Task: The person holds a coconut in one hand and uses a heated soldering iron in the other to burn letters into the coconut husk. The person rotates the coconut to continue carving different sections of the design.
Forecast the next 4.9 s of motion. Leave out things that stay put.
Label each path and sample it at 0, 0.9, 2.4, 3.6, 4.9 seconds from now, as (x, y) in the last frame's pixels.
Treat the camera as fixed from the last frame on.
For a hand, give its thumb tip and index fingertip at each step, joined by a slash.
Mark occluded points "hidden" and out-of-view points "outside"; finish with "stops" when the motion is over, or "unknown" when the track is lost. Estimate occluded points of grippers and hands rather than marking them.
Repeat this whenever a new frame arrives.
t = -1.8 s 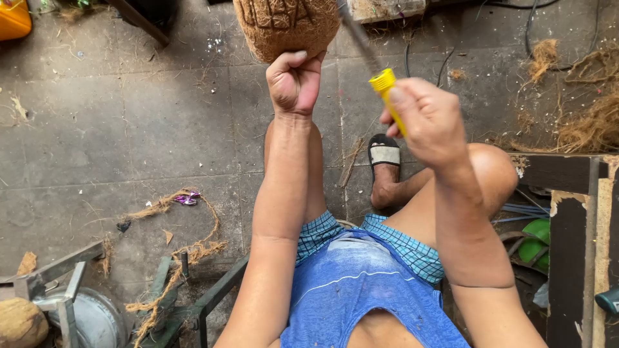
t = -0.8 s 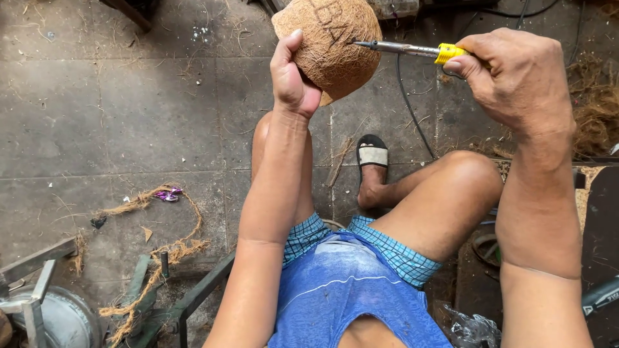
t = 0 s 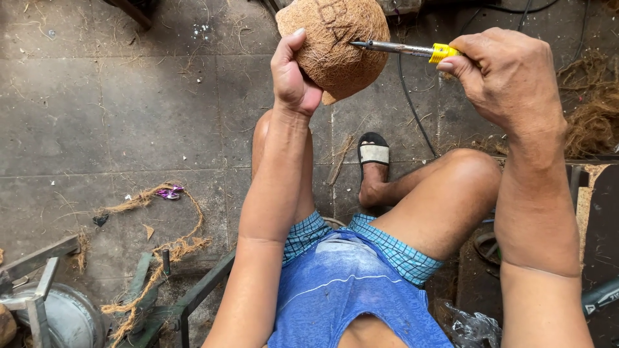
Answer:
brown coconut husk with burned letters: (336, 44) (313, 20) (310, 21) (309, 21) (349, 63)
yellow-handled soldering iron: (441, 53) (372, 81) (366, 85) (367, 87) (449, 76)
left hand: (300, 32)/(315, 18) (312, 42)/(308, 17) (311, 44)/(313, 29) (311, 45)/(314, 30) (327, 51)/(314, 59)
right hand: (439, 57)/(451, 54) (374, 91)/(373, 92) (367, 95)/(367, 102) (368, 96)/(367, 104) (455, 79)/(458, 73)

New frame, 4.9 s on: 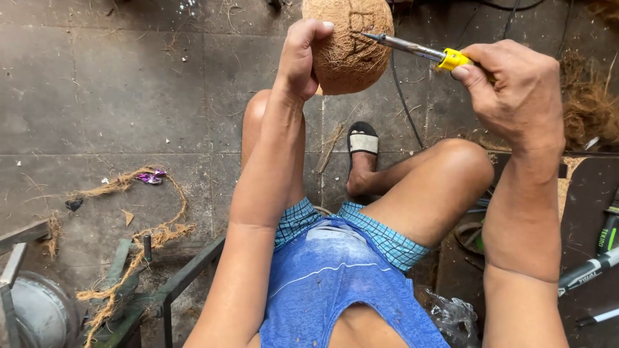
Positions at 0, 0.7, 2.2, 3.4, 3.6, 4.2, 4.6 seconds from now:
yellow-handled soldering iron: (452, 60) (436, 64) (437, 71) (443, 74) (444, 74) (450, 76) (452, 78)
right hand: (458, 62)/(461, 57) (441, 68)/(443, 61) (442, 75)/(445, 70) (448, 80)/(452, 73) (449, 80)/(453, 73) (455, 81)/(458, 76) (459, 83)/(463, 82)

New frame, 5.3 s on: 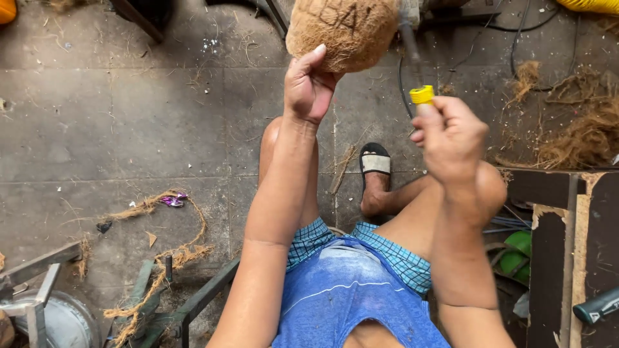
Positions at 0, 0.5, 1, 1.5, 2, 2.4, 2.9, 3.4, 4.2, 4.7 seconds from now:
brown coconut husk with burned letters: (342, 31) (327, 29) (326, 31) (327, 31) (326, 31) (327, 31) (318, 35) (324, 37) (326, 40) (328, 42)
yellow-handled soldering iron: (422, 95) (380, 87) (376, 88) (376, 90) (377, 90) (377, 93) (420, 77) (422, 54) stops
left hand: (322, 50)/(317, 25) (323, 49)/(315, 25) (324, 50)/(317, 26) (325, 51)/(316, 26) (325, 51)/(317, 27) (325, 51)/(315, 27) (332, 55)/(315, 27) (340, 59)/(332, 38) (342, 61)/(331, 38) (345, 62)/(336, 42)
right hand: (424, 104)/(421, 102) (382, 96)/(380, 99) (376, 97)/(377, 100) (377, 98)/(377, 105) (378, 100)/(377, 108) (378, 101)/(377, 109) (422, 82)/(427, 74) (426, 59)/(435, 52) (426, 63)/(433, 55) (430, 64)/(437, 50)

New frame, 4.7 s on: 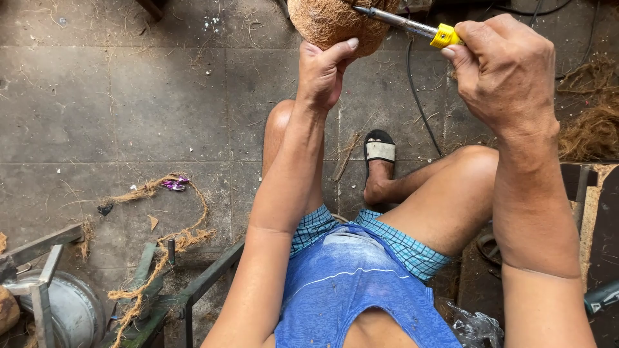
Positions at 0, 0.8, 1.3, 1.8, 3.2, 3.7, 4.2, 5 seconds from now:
brown coconut husk with burned letters: (340, 20) (349, 26) stops
yellow-handled soldering iron: (444, 36) (444, 43) (443, 45) (443, 47) (447, 45) (450, 45) (455, 43) (465, 37)
right hand: (449, 46)/(458, 30) (449, 51)/(453, 43) (449, 52)/(452, 45) (449, 55)/(451, 49) (453, 53)/(458, 47) (456, 54)/(462, 49) (462, 50)/(470, 46) (468, 45)/(483, 41)

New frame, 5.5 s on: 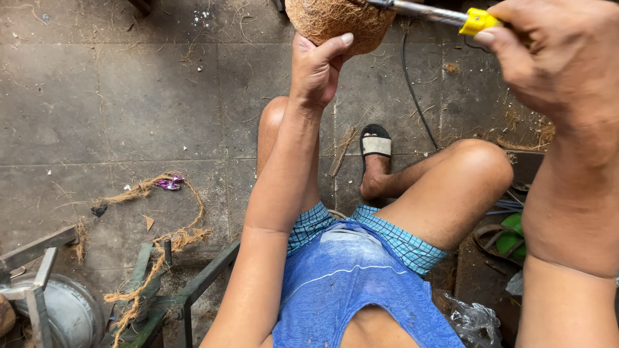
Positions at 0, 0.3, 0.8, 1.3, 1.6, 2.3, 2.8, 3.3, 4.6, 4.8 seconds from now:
yellow-handled soldering iron: (477, 22) (469, 15) (450, 14) (448, 15) (446, 15) (449, 17) (453, 15) (455, 14) (461, 23) (455, 23)
left hand: (350, 38)/(338, 8) (346, 34)/(332, 5) (347, 35)/(334, 4) (346, 36)/(333, 6) (346, 37)/(331, 5) (347, 37)/(332, 5) (349, 38)/(334, 5) (348, 39)/(330, 3) stops
right hand: (480, 24)/(481, 22) (473, 25)/(478, 10) (453, 23)/(459, 13) (451, 24)/(462, 23) (450, 22)/(463, 27) (454, 27)/(478, 39) (458, 25)/(480, 34) (458, 22)/(485, 35) (465, 29)/(473, 24) (459, 29)/(468, 23)

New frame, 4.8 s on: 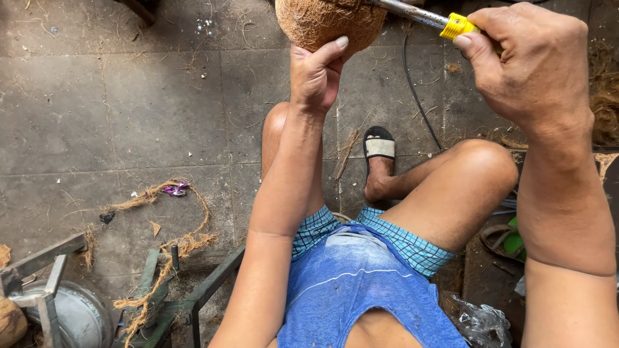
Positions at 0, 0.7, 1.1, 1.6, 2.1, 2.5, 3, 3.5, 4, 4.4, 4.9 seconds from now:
brown coconut husk with burned letters: (331, 21) (332, 22) (325, 21) (322, 21) (329, 24) (328, 31) (316, 25) (316, 24) (322, 28) (326, 29) (308, 24)
yellow-handled soldering iron: (456, 26) (442, 38) (437, 45) (451, 34) (488, 4) (429, 50) (429, 74) (412, 76) (422, 68) (424, 82) (377, 84)
left hand: (345, 41)/(327, 8) (336, 37)/(320, 5) (341, 38)/(325, 8) (341, 40)/(323, 8) (334, 46)/(331, 42) (296, 24)/(308, 3) (306, 34)/(304, 17) (311, 34)/(311, 23) (308, 38)/(303, 12) (298, 39)/(298, 10) (311, 37)/(311, 22)
right hand: (459, 32)/(468, 26) (443, 43)/(454, 48) (436, 50)/(448, 55) (452, 42)/(458, 31) (494, 13)/(506, 13) (432, 58)/(431, 57) (431, 84)/(431, 79) (417, 84)/(414, 81) (427, 77)/(425, 73) (427, 92)/(420, 90) (379, 95)/(378, 94)

